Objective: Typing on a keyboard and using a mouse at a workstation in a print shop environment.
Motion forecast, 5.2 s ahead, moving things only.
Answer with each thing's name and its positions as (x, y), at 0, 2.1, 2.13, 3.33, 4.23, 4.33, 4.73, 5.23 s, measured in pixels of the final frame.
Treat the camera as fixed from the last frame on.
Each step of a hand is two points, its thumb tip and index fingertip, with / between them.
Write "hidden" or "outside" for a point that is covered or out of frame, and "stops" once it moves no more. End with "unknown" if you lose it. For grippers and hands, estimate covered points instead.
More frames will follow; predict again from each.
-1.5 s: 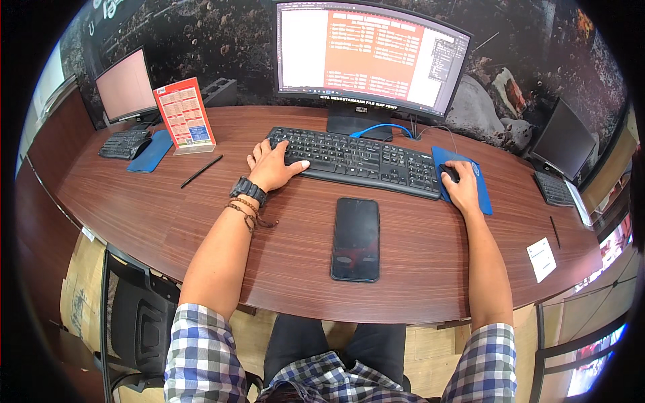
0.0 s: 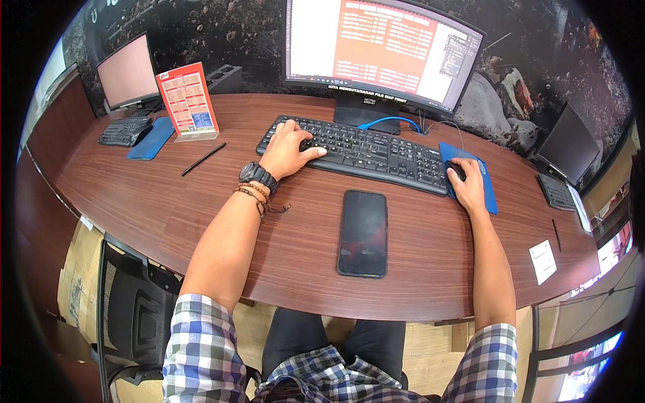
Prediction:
left hand: (322, 152)/(309, 137) (325, 153)/(312, 139) (326, 153)/(312, 139) (326, 140)/(311, 133) (317, 159)/(284, 126) stops
right hand: (451, 171)/(454, 161) (350, 149)/(349, 141) (350, 147)/(348, 140) (343, 152)/(342, 148) (455, 164)/(462, 158) (456, 166)/(463, 158) (453, 169)/(458, 160) (454, 172)/(457, 162)

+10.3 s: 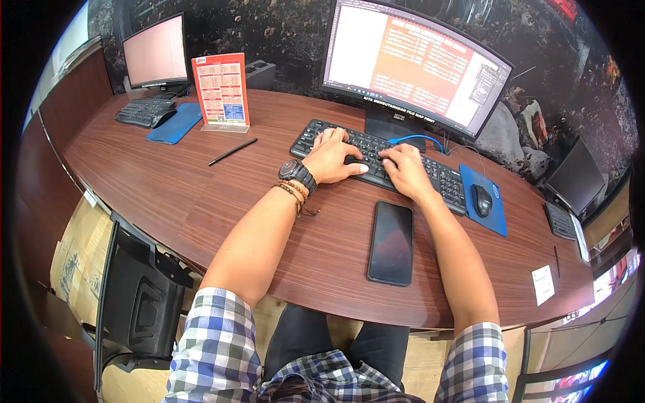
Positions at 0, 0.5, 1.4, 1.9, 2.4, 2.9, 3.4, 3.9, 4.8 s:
left hand: (361, 172)/(358, 159) (362, 163)/(350, 137) (352, 156)/(339, 144) stops
right hand: (385, 162)/(382, 156) (397, 159)/(399, 158) (474, 191)/(478, 183) (474, 192)/(478, 183) (473, 193)/(478, 183) (472, 191)/(481, 181) (473, 193)/(478, 185) stops

